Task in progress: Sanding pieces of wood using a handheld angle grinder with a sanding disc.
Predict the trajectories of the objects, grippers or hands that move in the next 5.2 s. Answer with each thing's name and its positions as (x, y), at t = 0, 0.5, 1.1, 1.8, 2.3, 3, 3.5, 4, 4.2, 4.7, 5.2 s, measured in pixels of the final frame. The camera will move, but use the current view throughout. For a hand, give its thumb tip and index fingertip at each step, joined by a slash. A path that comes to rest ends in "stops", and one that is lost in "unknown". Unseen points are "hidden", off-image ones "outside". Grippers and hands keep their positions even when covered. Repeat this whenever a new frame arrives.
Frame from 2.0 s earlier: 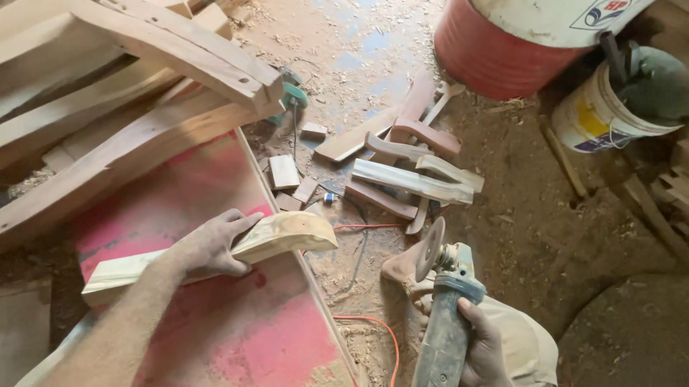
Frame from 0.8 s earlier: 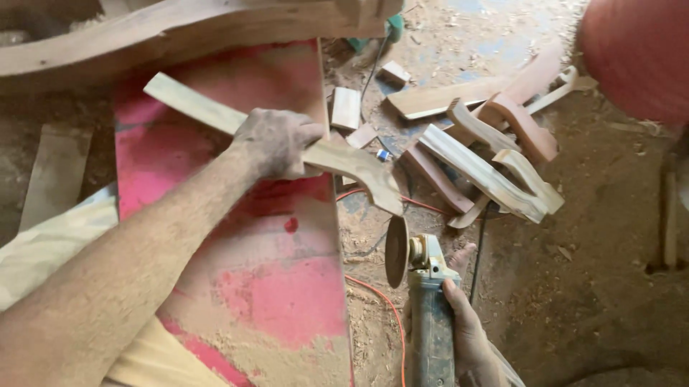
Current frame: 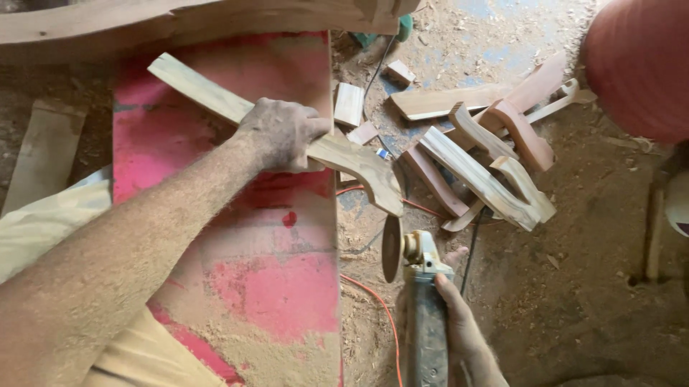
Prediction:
curved pale wooden leg: (280, 129) (275, 132) (274, 136) stops
angle grinder with sanding disc: (425, 306) (425, 306) (431, 320) (451, 292) (477, 230) (428, 322) (441, 303) (473, 237) (472, 225) (430, 315) (433, 310)
left hand: (310, 154)/(318, 136) (302, 154)/(313, 137) (303, 158)/(312, 142) (302, 173)/(309, 145) (302, 174)/(305, 150) (307, 161)/(311, 146) (304, 158)/(308, 145) (299, 162)/(306, 143) (301, 155)/(306, 142) (308, 154)/(308, 142) (304, 161)/(309, 145)
right hand: (443, 277)/(407, 290) (439, 280)/(407, 286) (448, 297)/(412, 309) (465, 272)/(436, 281) (468, 194)/(452, 220) (445, 313)/(425, 295) (454, 278)/(430, 283) (458, 201)/(442, 219) (455, 187)/(441, 215) (443, 292)/(419, 287) (445, 287)/(417, 284)

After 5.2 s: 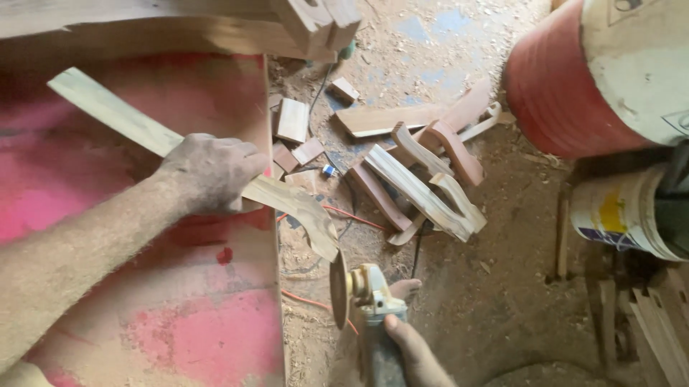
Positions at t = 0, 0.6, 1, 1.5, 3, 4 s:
curved pale wooden leg: (205, 161) (205, 165) (205, 163) (205, 162) (229, 171) (212, 168)
angle grinder with sanding disc: (381, 339) (415, 240) (395, 319) (370, 362) (335, 364) (401, 245)
right hand: (392, 316)/(367, 311) (390, 206)/(381, 224) (401, 287)/(376, 305) (383, 343)/(371, 330) (361, 305)/(345, 311) (379, 216)/(366, 235)

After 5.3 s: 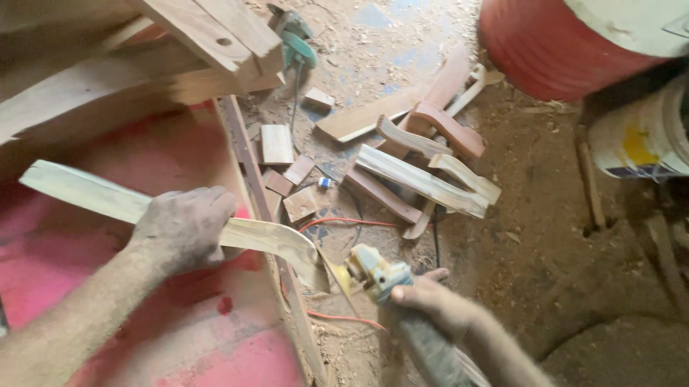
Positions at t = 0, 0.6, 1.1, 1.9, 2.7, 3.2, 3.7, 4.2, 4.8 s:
curved pale wooden leg: (181, 220) (177, 223) (178, 233) (187, 257) (177, 263) (175, 268) (172, 275) (166, 277) (159, 274)
angle grinder with sanding disc: (407, 320) (413, 298) (386, 364) (425, 358) (418, 345) (389, 341) (377, 329) (380, 324) (279, 335)
left hand: (238, 236)/(228, 213) (228, 232)/(221, 210) (217, 253)/(237, 220) (257, 300)/(275, 227) (238, 305)/(237, 233) (163, 304)/(170, 237) (173, 314)/(170, 248) (159, 308)/(174, 245) (171, 308)/(173, 246)
right hand: (399, 290)/(379, 284) (389, 272)/(375, 283) (397, 355)/(376, 345) (439, 343)/(413, 331) (431, 339)/(404, 314) (388, 329)/(378, 310) (372, 319)/(367, 304) (364, 338)/(379, 306) (252, 360)/(299, 301)

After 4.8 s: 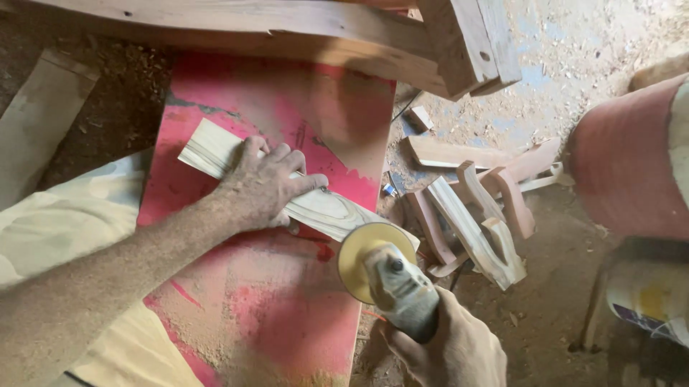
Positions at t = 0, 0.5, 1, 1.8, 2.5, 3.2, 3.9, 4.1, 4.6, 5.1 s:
angle grinder with sanding disc: (407, 301) (421, 312) (443, 333) (409, 280) (439, 299) (454, 295) (399, 259) (415, 263) (460, 300) (455, 336)
right hand: (382, 310)/(429, 281) (401, 322)/(437, 295) (434, 332)/(437, 316) (393, 276)/(417, 262) (415, 306)/(439, 297) (424, 302)/(454, 294) (385, 286)/(421, 268) (392, 286)/(428, 272) (443, 306)/(460, 304) (458, 327)/(446, 317)

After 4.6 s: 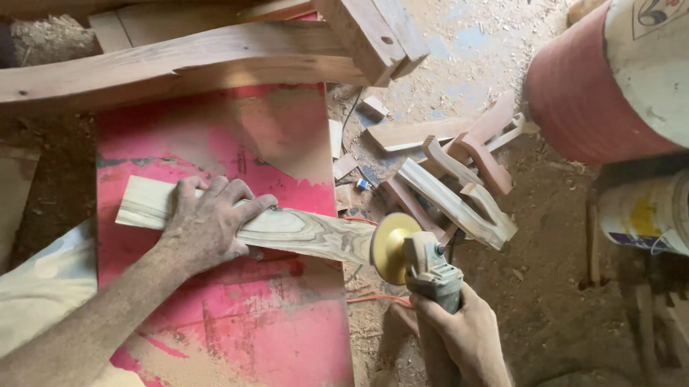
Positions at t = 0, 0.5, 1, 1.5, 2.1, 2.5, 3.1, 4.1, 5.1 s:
curved pale wooden leg: (250, 225) (257, 227) (261, 230) (253, 231) (251, 228) (262, 233) (262, 232) (269, 223) (249, 220)
angle grinder with sanding disc: (433, 288) (441, 322) (432, 315) (440, 289) (403, 278) (441, 301) (432, 310) (433, 305) (333, 263)
left hand: (246, 254)/(275, 199) (242, 254)/(269, 201) (249, 257)/(267, 205) (257, 260)/(274, 202) (249, 255)/(276, 201) (256, 263)/(276, 206) (263, 265)/(273, 207) (185, 217)/(138, 153) (176, 209)/(148, 175)
right hand: (416, 298)/(435, 291) (440, 313)/(430, 305) (432, 304)/(424, 295) (425, 305)/(436, 282) (383, 293)/(411, 269) (432, 305)/(432, 292) (425, 318)/(425, 303) (408, 324)/(436, 311) (308, 291)/(354, 267)

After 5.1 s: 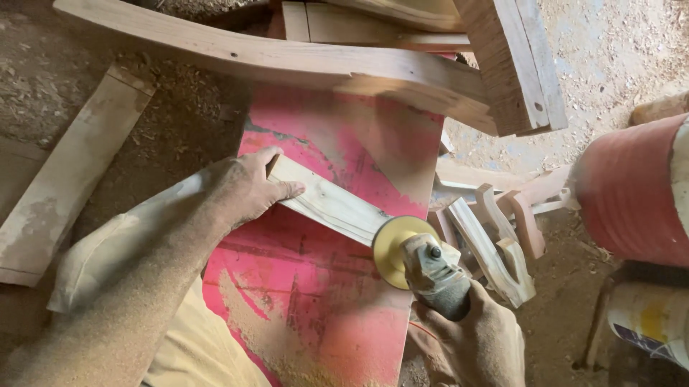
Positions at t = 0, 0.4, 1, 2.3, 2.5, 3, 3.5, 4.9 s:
curved pale wooden leg: (355, 218) (331, 213) (334, 225) (342, 229) (341, 232) (339, 224) stops
angle grinder with sanding disc: (438, 283) (406, 296) (450, 281) (317, 242) (313, 239) (353, 245) (422, 263) (352, 242)
left hand: (300, 190)/(275, 150) (266, 187)/(255, 165) (259, 188)/(258, 181) (188, 144)/(261, 190) (188, 145)/(261, 190) (241, 173)/(258, 190) (253, 199)/(257, 191) (240, 177)/(256, 195)
right hand: (414, 302)/(453, 292) (386, 321)/(419, 286) (425, 301)/(462, 279) (296, 272)/(326, 225) (291, 271)/(324, 226) (330, 277)/(364, 226) (403, 290)/(436, 253) (330, 269)/(363, 223)

